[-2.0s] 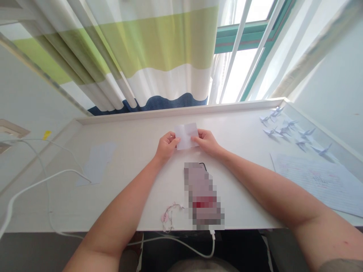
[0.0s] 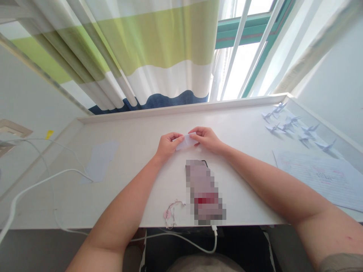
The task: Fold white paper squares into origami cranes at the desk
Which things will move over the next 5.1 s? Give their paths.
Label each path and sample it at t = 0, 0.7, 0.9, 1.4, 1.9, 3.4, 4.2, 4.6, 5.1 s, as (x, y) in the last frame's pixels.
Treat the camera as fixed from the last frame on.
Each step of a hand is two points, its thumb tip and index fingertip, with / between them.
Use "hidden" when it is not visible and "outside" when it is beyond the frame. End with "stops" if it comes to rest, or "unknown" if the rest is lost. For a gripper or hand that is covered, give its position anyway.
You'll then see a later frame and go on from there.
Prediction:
small white paper square: (187, 141) (187, 141) (188, 141) (187, 142) (184, 132) (192, 136) (190, 134) (188, 139) (185, 139)
left hand: (185, 137)/(184, 138) (188, 138)/(184, 140) (188, 139)/(184, 140) (186, 138)/(183, 138) (187, 135)/(185, 136) (194, 143)/(192, 148) (193, 141)/(191, 144) (188, 134)/(186, 142) (185, 134)/(182, 142)
right hand: (188, 136)/(188, 136) (187, 138)/(188, 136) (187, 139)/(188, 137) (188, 136)/(190, 140) (189, 133)/(189, 138) (195, 124)/(195, 134) (193, 127)/(195, 139) (189, 132)/(192, 142) (185, 135)/(193, 144)

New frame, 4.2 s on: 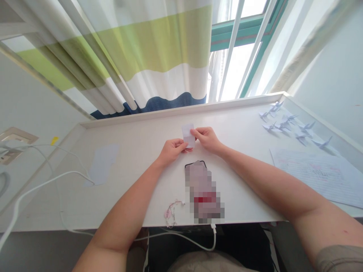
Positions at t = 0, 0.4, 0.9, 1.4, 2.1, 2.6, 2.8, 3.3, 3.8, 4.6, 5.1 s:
small white paper square: (188, 136) (186, 140) (183, 140) (182, 139) (179, 138) (180, 140) (187, 143) (189, 145) (183, 139) (186, 138) (184, 136)
left hand: (191, 143)/(189, 145) (186, 136)/(184, 144) (183, 136)/(181, 143) (180, 133)/(179, 140) (177, 132)/(177, 140) (181, 135)/(179, 142) (186, 138)/(185, 145) (188, 140)/(186, 147) (185, 136)/(182, 139) (186, 136)/(181, 139) (181, 134)/(175, 137)
right hand: (190, 130)/(193, 140) (187, 134)/(191, 143) (183, 137)/(192, 146) (183, 140)/(189, 148) (183, 142)/(189, 149) (184, 139)/(191, 147) (187, 133)/(194, 143) (189, 130)/(196, 143) (182, 143)/(183, 141) (181, 146)/(184, 134) (188, 136)/(188, 136)

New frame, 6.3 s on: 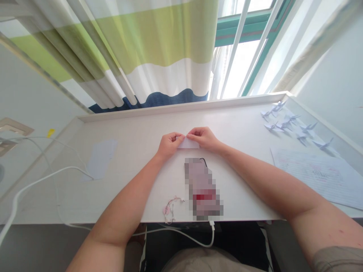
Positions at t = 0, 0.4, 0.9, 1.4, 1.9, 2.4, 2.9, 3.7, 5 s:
small white paper square: (187, 143) (185, 141) (185, 136) (187, 137) (185, 132) (185, 130) (185, 133) (184, 133) (186, 135)
left hand: (186, 136)/(185, 139) (184, 133)/(181, 138) (180, 130)/(180, 132) (182, 134)/(182, 134) (183, 134)/(173, 120) (184, 136)/(181, 129) (180, 133)/(176, 129) (179, 131)/(177, 131) (177, 129)/(178, 135)
right hand: (186, 136)/(188, 139) (186, 133)/(191, 139) (193, 122)/(190, 135) (191, 122)/(186, 136) (187, 136)/(187, 130) (190, 130)/(191, 126) (190, 129)/(189, 126) (190, 128)/(190, 127) (193, 130)/(193, 130)

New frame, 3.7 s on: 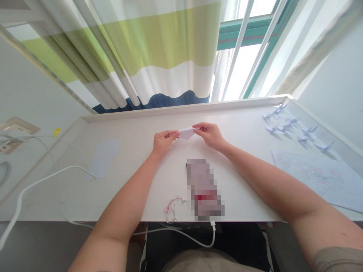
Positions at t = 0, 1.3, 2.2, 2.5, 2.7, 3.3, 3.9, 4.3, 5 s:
small white paper square: (186, 134) (187, 136) (189, 136) (189, 141) (189, 142) (189, 141) (190, 145) (191, 145) (194, 142)
left hand: (182, 132)/(179, 132) (179, 130)/(180, 136) (167, 124)/(174, 138) (188, 138)/(187, 137) (189, 139)/(188, 138) (189, 138)/(185, 138) (190, 139)/(188, 142) (191, 140)/(188, 143) (192, 141)/(190, 145)
right hand: (192, 130)/(192, 128) (195, 131)/(195, 131) (198, 130)/(197, 131) (193, 135)/(193, 136) (190, 136)/(191, 138) (190, 132)/(191, 138) (189, 135)/(190, 139) (191, 131)/(193, 139) (191, 130)/(193, 136)

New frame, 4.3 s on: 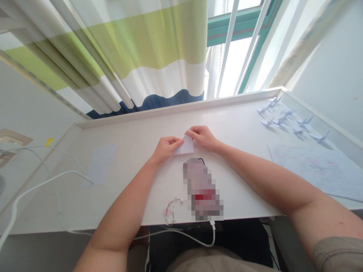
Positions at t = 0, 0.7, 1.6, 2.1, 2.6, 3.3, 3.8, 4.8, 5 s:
small white paper square: (187, 145) (190, 142) (193, 140) (193, 139) (185, 132) (187, 133) (184, 142) (190, 138) (185, 138)
left hand: (186, 140)/(183, 143) (187, 141)/(186, 145) (187, 142)/(184, 147) (186, 141)/(181, 148) (179, 133)/(180, 141) (189, 142)/(183, 133) (193, 149)/(189, 136) (190, 144)/(186, 134) (176, 133)/(180, 139)
right hand: (186, 131)/(189, 139) (185, 130)/(189, 136) (186, 127)/(191, 138) (191, 121)/(193, 134) (187, 130)/(189, 137) (190, 126)/(188, 138) (185, 138)/(186, 138) (191, 135)/(196, 138) (188, 134)/(192, 136)

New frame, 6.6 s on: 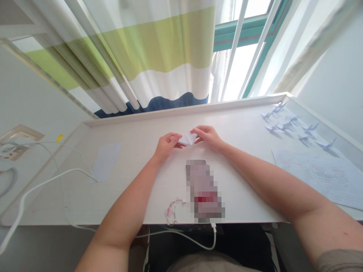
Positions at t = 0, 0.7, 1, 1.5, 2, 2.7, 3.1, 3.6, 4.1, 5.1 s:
small white paper square: (188, 139) (189, 141) (186, 136) (185, 137) (184, 136) (184, 137) (186, 138) (193, 139) (195, 138) (190, 141)
left hand: (181, 136)/(181, 138) (188, 140)/(187, 140) (185, 136)/(183, 137) (186, 137)/(184, 139) (184, 136)/(182, 138) (185, 137)/(182, 139) (186, 138)/(183, 140) (194, 144)/(191, 145) (189, 142)/(190, 145) (189, 139)/(188, 143)
right hand: (192, 131)/(191, 133) (188, 137)/(189, 134) (187, 141)/(188, 137) (186, 141)/(188, 139) (186, 144)/(186, 140) (188, 143)/(187, 141) (188, 141)/(187, 136) (188, 142)/(190, 141) (189, 140)/(190, 140) (191, 132)/(189, 134)

